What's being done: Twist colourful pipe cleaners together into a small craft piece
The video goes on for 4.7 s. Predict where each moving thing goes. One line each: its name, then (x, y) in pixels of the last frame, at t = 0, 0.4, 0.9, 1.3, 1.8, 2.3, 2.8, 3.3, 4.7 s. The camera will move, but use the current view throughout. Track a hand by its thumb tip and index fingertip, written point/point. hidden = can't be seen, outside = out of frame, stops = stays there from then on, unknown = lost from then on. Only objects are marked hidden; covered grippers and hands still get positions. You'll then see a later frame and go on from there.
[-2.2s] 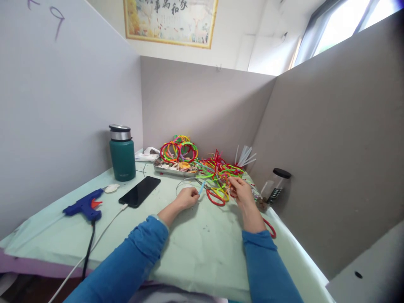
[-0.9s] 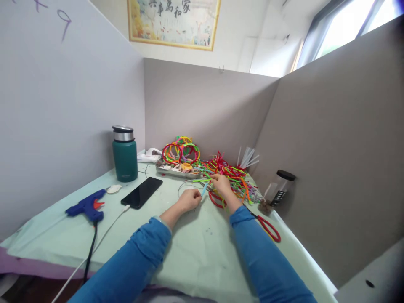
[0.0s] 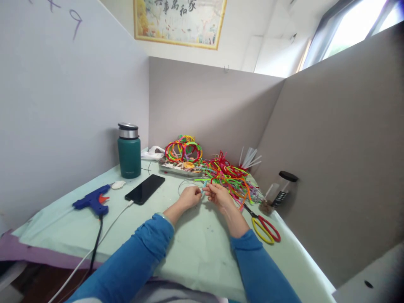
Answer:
red pipe cleaner: (226, 187) (226, 186) (233, 192) (217, 200) (217, 195) (214, 190) (210, 189) (213, 190) (195, 204)
left hand: (201, 195)/(201, 197) (201, 192)/(203, 188) (205, 194)/(204, 193) (210, 195)/(208, 195) (212, 198)/(209, 201) (214, 205)/(210, 209) (207, 194)/(203, 198) (206, 195)/(203, 199) (204, 190)/(203, 193)
right hand: (208, 186)/(208, 187) (206, 187)/(204, 188) (208, 184)/(205, 188) (216, 183)/(212, 186) (217, 182)/(215, 185) (218, 183)/(218, 186) (214, 184)/(215, 187) (218, 184)/(221, 185) (207, 186)/(207, 189)

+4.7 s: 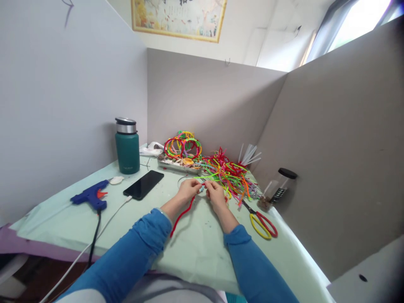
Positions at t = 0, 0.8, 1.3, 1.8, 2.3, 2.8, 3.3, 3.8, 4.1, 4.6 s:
red pipe cleaner: (193, 199) (192, 201) (193, 197) (207, 181) (210, 182) (213, 182) (216, 181) (214, 186) (214, 178) (219, 177)
left hand: (202, 185)/(201, 189) (207, 187)/(203, 191) (208, 186)/(202, 192) (206, 186)/(202, 193) (205, 189)/(203, 192) (203, 187)/(201, 189) (205, 188)/(200, 190) (209, 190)/(206, 193) stops
right hand: (205, 182)/(205, 185) (211, 179)/(207, 181) (204, 182)/(204, 190) (205, 182)/(204, 188) (209, 180)/(210, 187) (208, 181)/(208, 188) (205, 182)/(203, 190) (211, 178)/(209, 184) (207, 181)/(206, 187) (214, 178)/(210, 182)

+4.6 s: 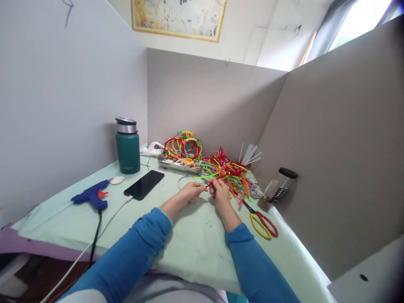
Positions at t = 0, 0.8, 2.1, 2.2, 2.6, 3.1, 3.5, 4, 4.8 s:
red pipe cleaner: (219, 177) (220, 178) (223, 172) (224, 173) (236, 190) (234, 193) (235, 193) (234, 193) (233, 181)
thin wire hoop with light blue wrapping: (188, 176) (188, 176) (189, 176) (188, 177) (189, 176) (190, 170) (190, 170) (191, 169) (202, 179)
left hand: (209, 187)/(207, 191) (208, 188)/(209, 194) (199, 193)/(199, 193) (198, 194)/(200, 194) (198, 189)/(200, 188) (201, 184)/(203, 185) (202, 182)/(202, 187) (201, 182)/(202, 188) (207, 189)/(206, 194)
right hand: (214, 178)/(210, 182) (215, 178)/(213, 183) (208, 181)/(209, 185) (208, 181)/(208, 184) (208, 181)/(208, 181) (206, 183)/(206, 182) stops

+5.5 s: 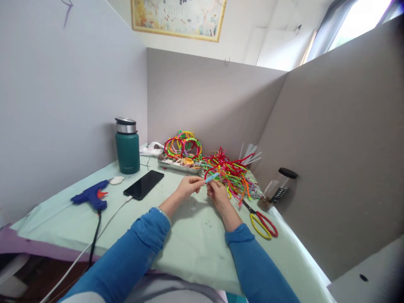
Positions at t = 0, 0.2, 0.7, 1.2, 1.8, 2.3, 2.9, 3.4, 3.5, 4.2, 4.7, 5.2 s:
red pipe cleaner: (222, 166) (212, 166) (218, 172) (218, 171) (219, 171) (219, 171) (220, 171) (221, 171) (221, 171) (219, 171) (219, 171) (222, 171)
thin wire hoop with light blue wrapping: (199, 176) (197, 174) (191, 181) (190, 179) (191, 179) (192, 179) (191, 179) (191, 178) (191, 179) (192, 178) stops
left hand: (206, 181)/(207, 184) (203, 182)/(203, 183) (203, 190)/(203, 191) (201, 189)/(201, 191) (203, 191)/(203, 190) (202, 191)/(203, 191) (202, 188)/(202, 190) (201, 186)/(200, 190) stops
right hand: (210, 179)/(208, 185) (210, 179)/(207, 183) (207, 181)/(209, 186) (202, 183)/(205, 190) (203, 183)/(206, 190) stops

